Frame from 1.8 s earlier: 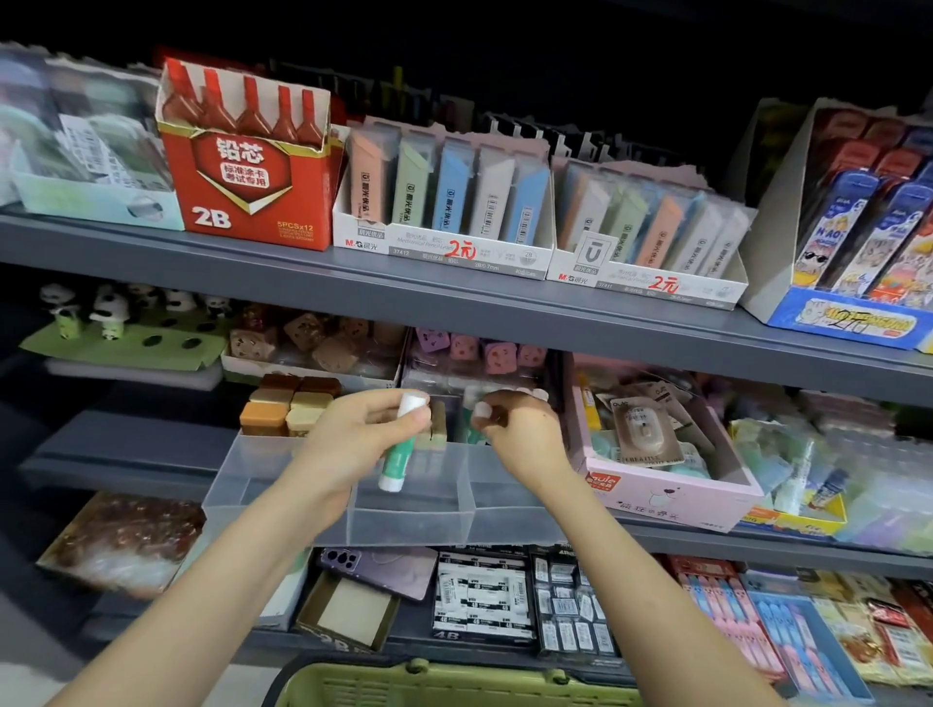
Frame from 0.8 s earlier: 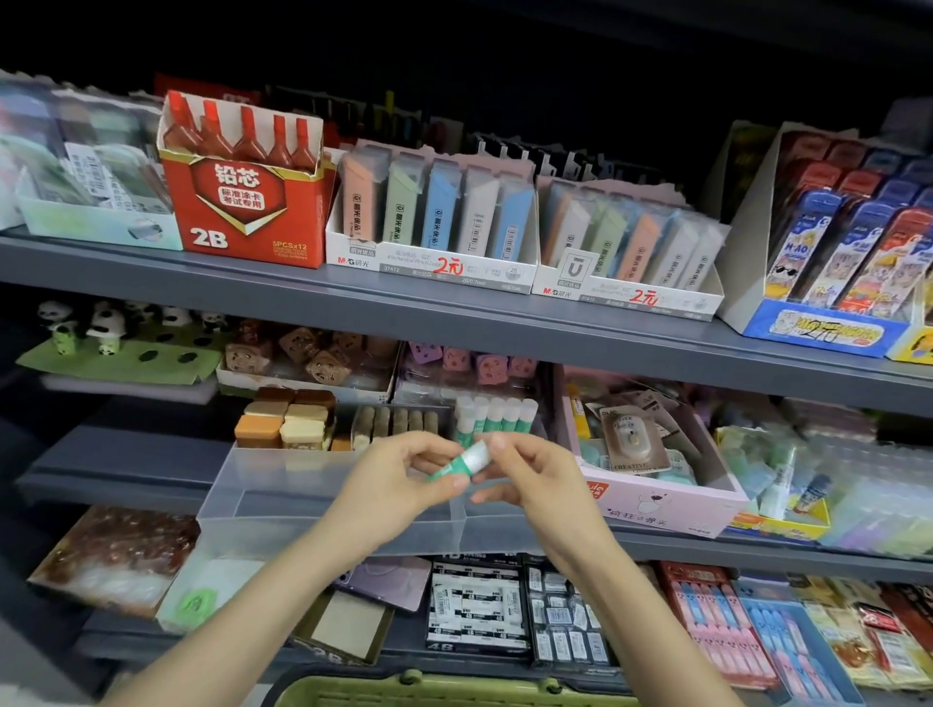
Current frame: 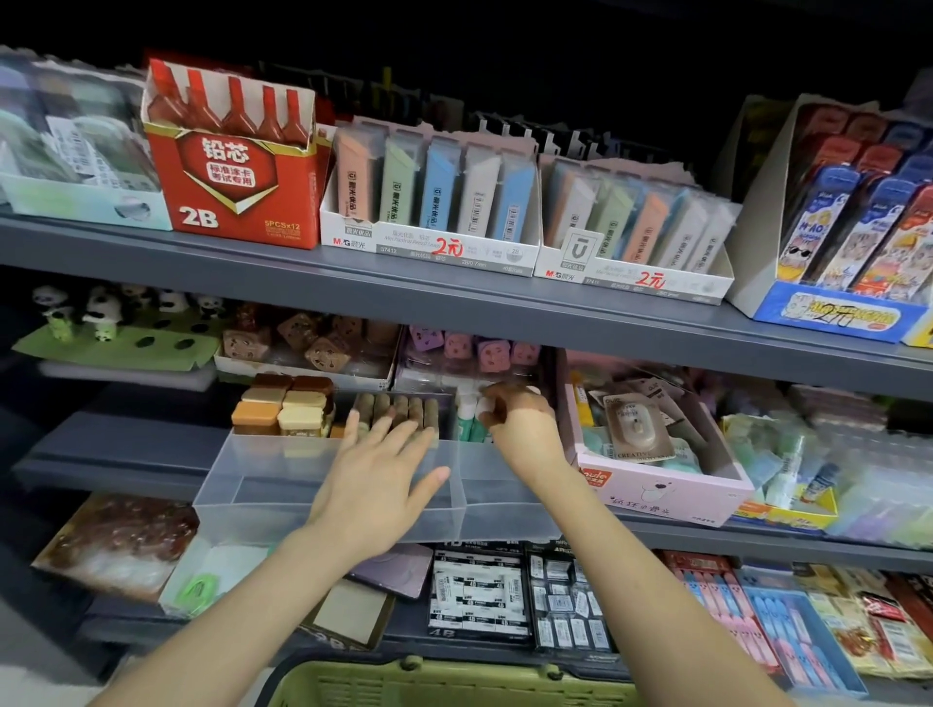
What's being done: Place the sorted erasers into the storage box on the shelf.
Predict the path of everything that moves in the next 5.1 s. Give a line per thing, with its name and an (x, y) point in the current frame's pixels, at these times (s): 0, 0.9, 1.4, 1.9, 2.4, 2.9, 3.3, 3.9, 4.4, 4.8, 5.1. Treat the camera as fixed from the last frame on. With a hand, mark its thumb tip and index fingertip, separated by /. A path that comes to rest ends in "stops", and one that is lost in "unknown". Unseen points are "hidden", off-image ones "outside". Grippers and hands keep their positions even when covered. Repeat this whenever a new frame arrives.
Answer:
green and white glue stick: hidden hidden hidden outside outside (417, 676) (476, 584) (611, 426) (553, 417) (508, 422) (498, 420)
green and white glue stick: hidden hidden hidden hidden hidden outside (451, 703) (415, 464) (432, 428) stops
green and white glue stick: hidden hidden hidden hidden hidden outside (431, 673) (393, 452) (409, 416) stops
left hand: (447, 460)/(432, 419) (316, 670)/(307, 657) outside/(273, 670) outside/(276, 665) outside/(279, 663) (308, 692)/(315, 690) (458, 613)/(486, 640) (410, 444)/(434, 457) (432, 428)/(435, 413) (420, 421)/(428, 414) (426, 422)/(434, 415)
right hand: (489, 410)/(482, 388) outside outside outside outside (386, 692)/(384, 668) (440, 604)/(426, 590) (595, 422)/(589, 433) (553, 414)/(570, 400) (522, 416)/(509, 408) (516, 417)/(512, 394)

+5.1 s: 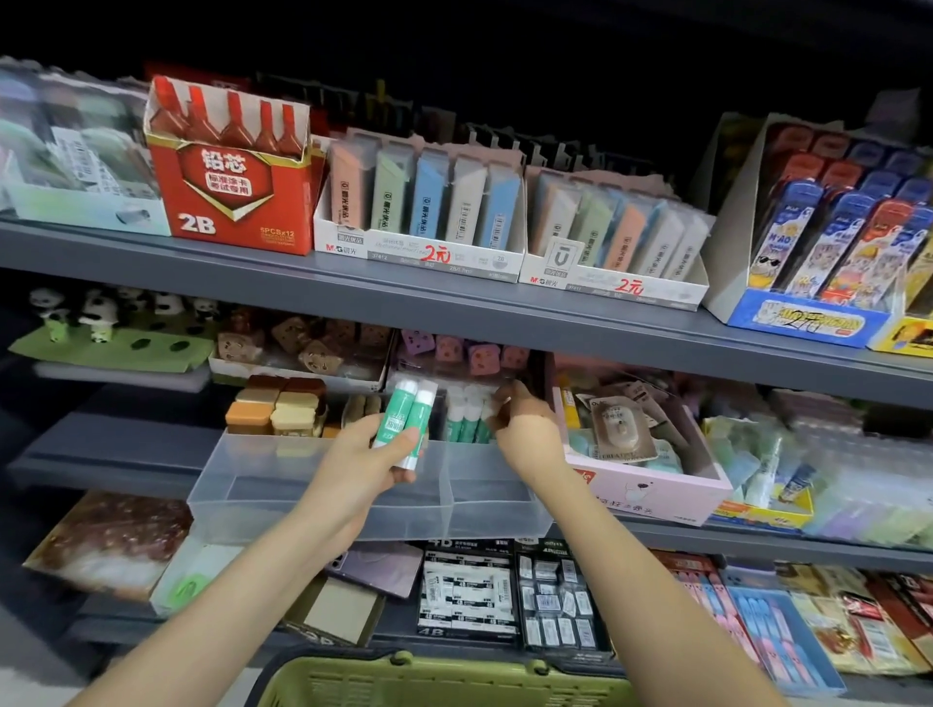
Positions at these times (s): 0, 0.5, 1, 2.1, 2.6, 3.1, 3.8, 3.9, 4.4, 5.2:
green and white glue stick: (417, 426) (453, 452) (529, 416) hidden hidden hidden hidden hidden hidden hidden
green and white glue stick: (395, 413) (434, 434) (417, 427) (469, 451) (507, 482) (487, 518) (530, 423) (523, 424) stops
left hand: (416, 423)/(423, 415) (451, 453)/(461, 456) (419, 411)/(437, 426) (468, 455)/(475, 439) (464, 471)/(476, 458) (480, 485)/(505, 460) (461, 488)/(470, 443) (460, 489)/(471, 445) (462, 491)/(471, 450) outside/(254, 701)
right hand: (504, 419)/(501, 396) (467, 426)/(460, 420) (536, 406)/(547, 398) (493, 445)/(492, 434) (532, 493)/(524, 474) (476, 526)/(481, 489) (549, 407)/(541, 397) (539, 413)/(533, 402) (529, 412)/(543, 388) outside

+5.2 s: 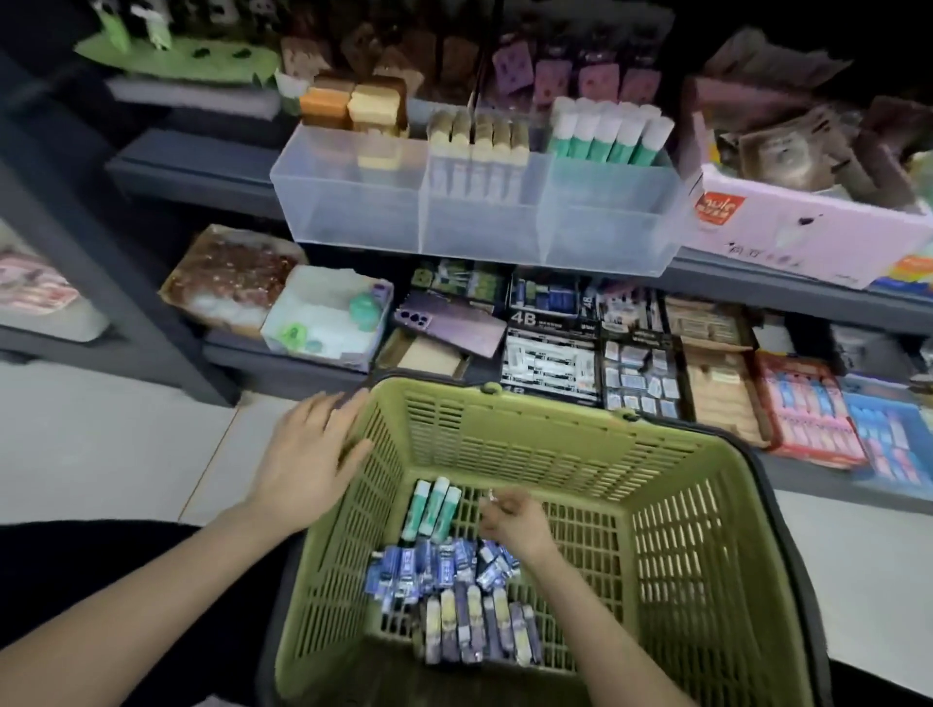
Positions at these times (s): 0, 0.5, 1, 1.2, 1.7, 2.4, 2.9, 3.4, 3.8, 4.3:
green and white glue stick: (446, 515) hidden hidden hidden (466, 466) (640, 242) (652, 108) (565, 140) (564, 147) (563, 157)
green and white glue stick: (433, 506) (433, 506) (419, 509) (415, 515) (457, 460) (596, 241) (514, 128) (503, 129) (521, 130) (640, 120)
green and white glue stick: (415, 510) (415, 510) (396, 519) (394, 520) (436, 447) (587, 184) (495, 62) (478, 58) (496, 55) (477, 51)
left hand: (378, 433)/(357, 405) (369, 427)/(352, 384) (366, 430)/(355, 378) (365, 429)/(354, 378) (373, 425)/(354, 393) (602, 222)/(619, 229) (517, 86)/(526, 108) (496, 81)/(507, 86) (515, 83)/(529, 89) (499, 61)/(506, 88)
right hand: (479, 508)/(489, 500) (395, 499)/(446, 483) (392, 511)/(425, 487) (383, 515)/(403, 488) (435, 440)/(442, 416) (687, 102)/(647, 193) (704, 90)/(699, 81) (567, 144)/(576, 124) (585, 69)/(595, 91) (669, 61)/(679, 72)

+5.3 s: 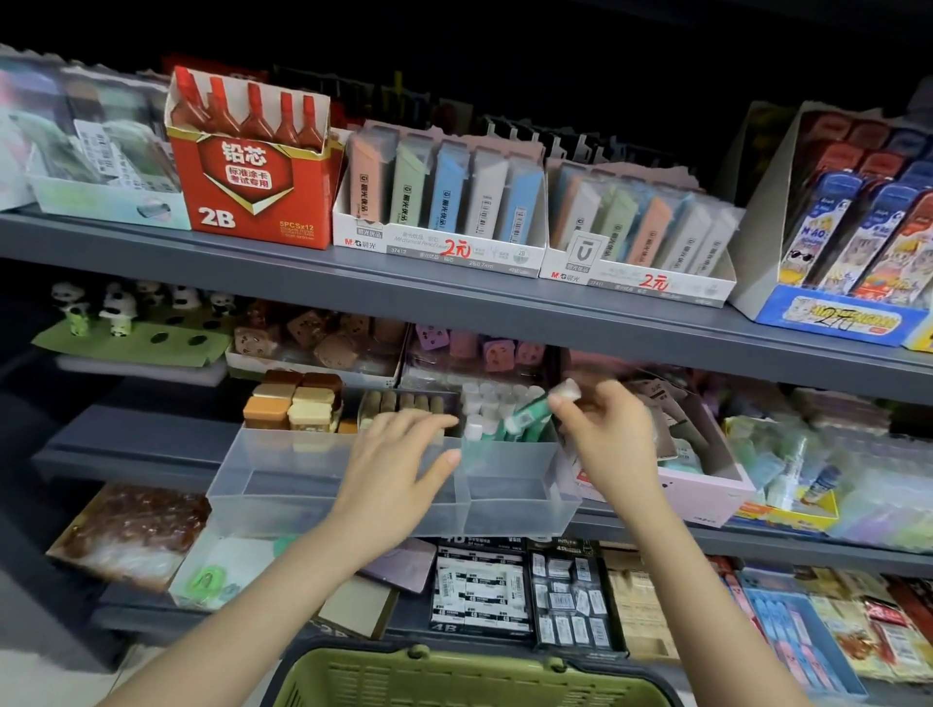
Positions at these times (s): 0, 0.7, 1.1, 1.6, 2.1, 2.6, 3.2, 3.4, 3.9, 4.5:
green and white glue stick: (538, 408) (517, 418) hidden hidden hidden hidden hidden hidden hidden hidden
left hand: (456, 444)/(459, 408) (426, 468)/(425, 440) outside/(289, 675) outside outside outside outside outside outside outside
right hand: (547, 394)/(555, 396) (518, 420)/(522, 403) outside outside outside outside outside outside outside outside

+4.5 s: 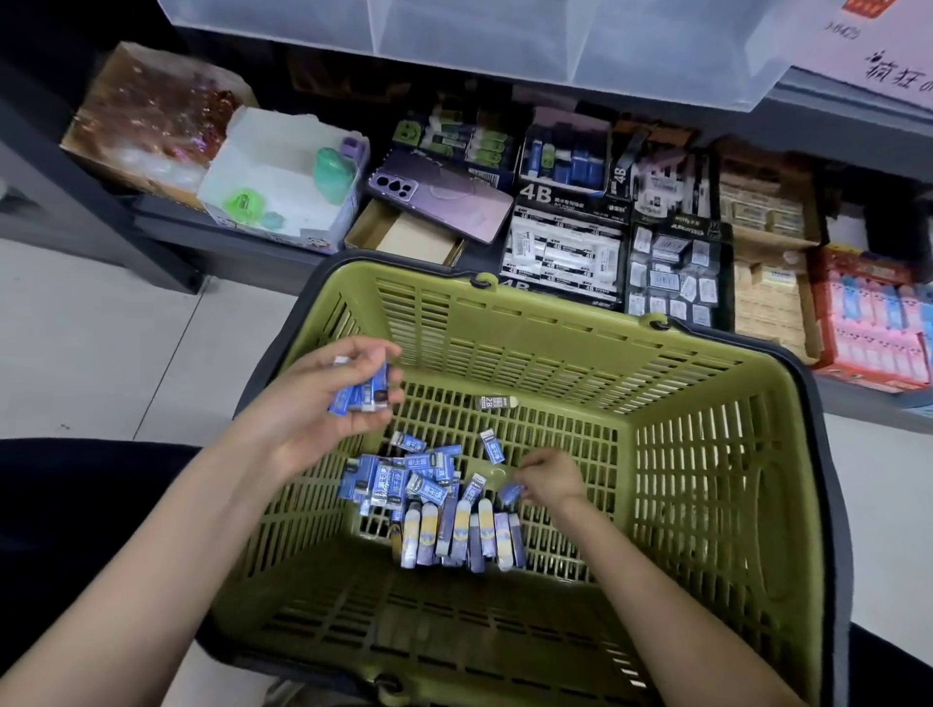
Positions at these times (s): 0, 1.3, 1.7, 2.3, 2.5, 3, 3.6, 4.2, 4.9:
bunch of small blue erasers: (360, 389) (272, 192) outside outside outside outside outside outside outside
small blue-sleeved eraser: hidden (456, 167) outside outside outside outside outside stops
small blue-sleeved eraser: hidden (373, 141) outside outside outside outside outside outside outside
left hand: (386, 361)/(402, 358) (341, 91)/(355, 139) outside outside outside outside outside outside outside
right hand: (504, 481)/(512, 473) (476, 169)/(448, 113) outside outside outside outside outside outside outside

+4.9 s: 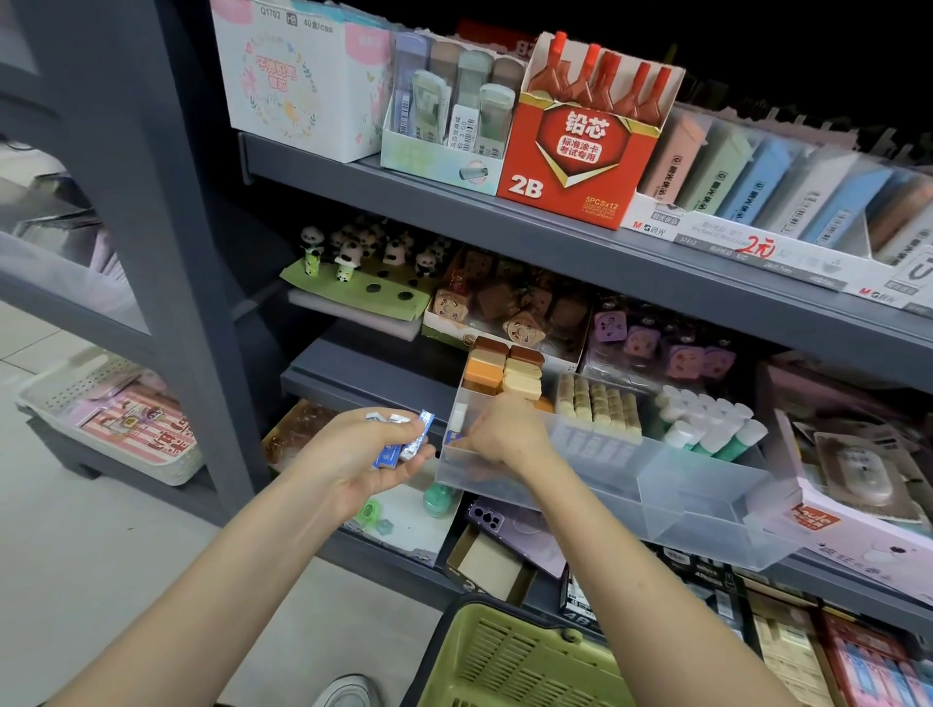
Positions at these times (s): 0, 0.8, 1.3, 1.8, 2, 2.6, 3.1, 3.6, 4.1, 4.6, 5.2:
bunch of small blue erasers: (397, 442) (397, 443) (389, 424) (412, 443) (442, 449) (414, 442) (394, 425) (404, 431) (394, 403) (395, 396) (403, 426)
small blue-sleeved eraser: (420, 433) (419, 436) (429, 425) (490, 422) (511, 418) (514, 414) (456, 430) (452, 438) stops
small blue-sleeved eraser: hidden hidden hidden hidden hidden hidden (411, 416) (422, 425) (415, 404) (452, 404) (479, 429)
left hand: (425, 430)/(421, 423) (425, 433)/(422, 425) (432, 421)/(432, 412) (465, 410)/(469, 431) (497, 444)/(498, 444) (457, 421)/(463, 430) (419, 422)/(425, 413) (430, 434)/(435, 426) (416, 417)/(428, 409) (453, 401)/(457, 406) (430, 427)/(438, 430)
right hand: (448, 440)/(473, 442) (451, 439)/(463, 434) (451, 410)/(449, 392) (491, 434)/(497, 429) (503, 436)/(507, 429) (525, 418)/(524, 401) (440, 432)/(457, 424) (467, 429)/(456, 433) (471, 409)/(462, 414) (452, 417)/(447, 392) (490, 410)/(488, 425)

